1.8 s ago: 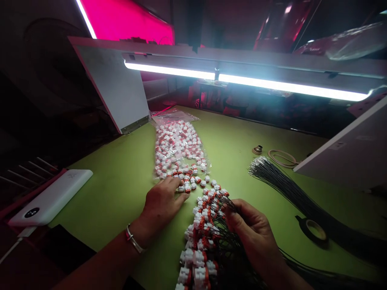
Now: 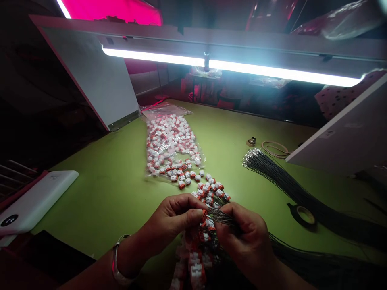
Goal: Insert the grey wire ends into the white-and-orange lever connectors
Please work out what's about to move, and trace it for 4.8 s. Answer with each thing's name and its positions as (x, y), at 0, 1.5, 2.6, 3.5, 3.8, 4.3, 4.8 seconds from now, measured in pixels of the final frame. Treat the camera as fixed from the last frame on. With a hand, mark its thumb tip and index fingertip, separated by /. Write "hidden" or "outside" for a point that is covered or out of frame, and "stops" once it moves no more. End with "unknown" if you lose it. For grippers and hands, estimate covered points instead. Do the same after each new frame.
white-and-orange lever connector: hidden hidden (183, 183) (198, 205) (202, 208) (202, 211) (204, 215)
left hand: (206, 214)/(206, 216) (211, 221)/(208, 226) (183, 189)/(187, 190) (203, 213)/(201, 197) (205, 206)/(203, 198) (203, 211)/(199, 208) (203, 219)/(197, 212)
right hand: (218, 223)/(221, 232) (219, 230)/(220, 237) (221, 204)/(214, 207) (214, 212)/(220, 222) (211, 215)/(216, 226) (214, 213)/(221, 226) (210, 213)/(214, 225)

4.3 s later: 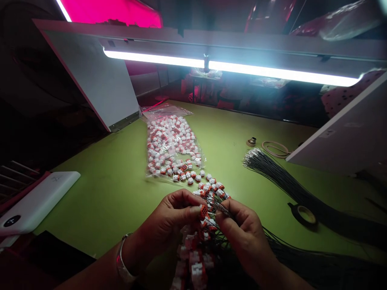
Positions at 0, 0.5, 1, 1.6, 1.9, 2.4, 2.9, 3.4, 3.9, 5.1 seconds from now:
white-and-orange lever connector: hidden hidden hidden hidden hidden (178, 179) (191, 181) (204, 207) (205, 207) (209, 217)
left hand: (204, 210)/(200, 207) (204, 219)/(198, 211) (206, 222)/(200, 214) (207, 227)/(201, 218) (209, 226)/(202, 220) (182, 182)/(184, 176) (192, 185)/(195, 175) (207, 212)/(208, 199) (207, 208)/(204, 202) (212, 224)/(209, 218)
right hand: (215, 212)/(222, 225) (211, 212)/(215, 224) (211, 214)/(214, 227) (215, 216)/(216, 229) (214, 217)/(216, 230) (219, 197)/(220, 204) (218, 203)/(224, 211) (215, 206)/(217, 216) (215, 206)/(215, 216) (212, 217)/(220, 228)

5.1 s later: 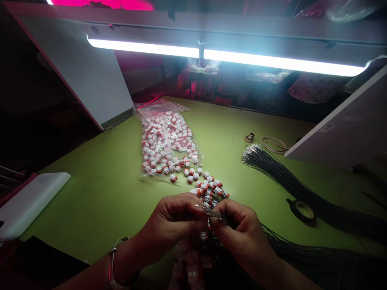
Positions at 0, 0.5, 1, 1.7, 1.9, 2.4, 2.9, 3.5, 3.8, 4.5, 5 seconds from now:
white-and-orange lever connector: hidden hidden hidden (174, 180) (178, 185) (203, 207) (199, 204) (201, 209) (201, 213) (201, 214) (204, 215)
left hand: (209, 226)/(206, 220) (210, 229)/(206, 222) (209, 225)/(207, 219) (176, 181)/(176, 182) (181, 188)/(182, 187) (204, 214)/(201, 205) (202, 204)/(204, 205) (202, 208)/(204, 204) (205, 214)/(203, 209) (206, 218)/(202, 215) (207, 217)/(204, 216)
right hand: (210, 218)/(218, 228) (213, 216)/(214, 229) (213, 217)/(212, 229) (215, 204)/(212, 207) (215, 204)/(219, 210) (211, 209)/(215, 219) (210, 208)/(213, 224) (214, 217)/(218, 229) (218, 224)/(216, 230) (215, 221)/(215, 233) (212, 223)/(212, 234)

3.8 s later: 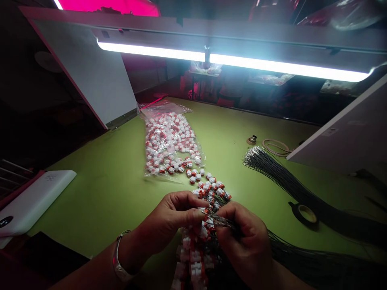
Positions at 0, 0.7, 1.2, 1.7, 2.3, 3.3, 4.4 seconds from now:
grey wire bundle with connectors: (223, 224) (222, 224) (221, 225) (222, 217) (223, 214) (222, 217) (221, 220)
white-and-orange lever connector: hidden hidden hidden hidden (190, 191) (203, 206) (209, 214)
left hand: (208, 214)/(206, 209) (209, 218)/(205, 215) (210, 218)/(207, 216) (191, 187)/(192, 183) (194, 188)/(192, 190) (205, 203)/(205, 202) (211, 215)/(208, 215)
right hand: (221, 224)/(219, 230) (218, 222)/(218, 233) (215, 223)/(214, 234) (223, 203)/(218, 205) (220, 202)/(222, 210) (217, 205)/(220, 220) (213, 213)/(216, 228)

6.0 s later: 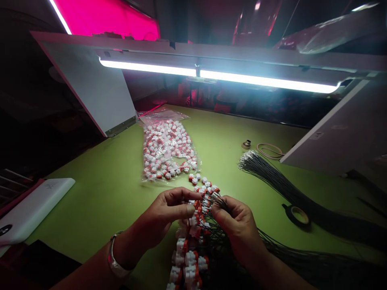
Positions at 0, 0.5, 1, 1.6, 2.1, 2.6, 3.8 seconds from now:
white-and-orange lever connector: (193, 205) (196, 210) (204, 216) (202, 215) hidden hidden hidden
white-and-orange lever connector: hidden hidden hidden (191, 178) (191, 178) (191, 192) (198, 212)
left hand: (198, 209)/(199, 200) (201, 211)/(199, 206) (206, 222)/(203, 217) (206, 221)/(203, 216) (190, 183)/(193, 173) (196, 195)/(195, 189) (200, 214)/(198, 207)
right hand: (211, 204)/(214, 216) (209, 207)/(211, 218) (206, 214)/(211, 226) (208, 213)/(209, 226) (214, 200)/(214, 207) (214, 202)/(217, 212) (209, 211)/(212, 223)

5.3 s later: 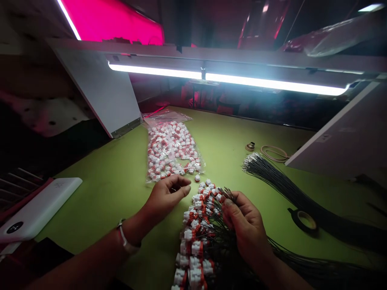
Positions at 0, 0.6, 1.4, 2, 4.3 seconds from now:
grey wire bundle with connectors: (221, 216) (223, 216) (220, 222) (221, 222) (229, 211)
white-and-orange lever connector: (197, 178) (197, 188) (202, 213) (203, 214) hidden
left hand: (192, 187)/(192, 186) (202, 190)/(200, 186) (206, 217)/(204, 205) (205, 216)/(203, 209) (201, 216)/(197, 215)
right hand: (225, 199)/(224, 205) (222, 202)/(225, 211) (213, 212)/(217, 223) (214, 213)/(220, 227) (231, 197)/(229, 211)

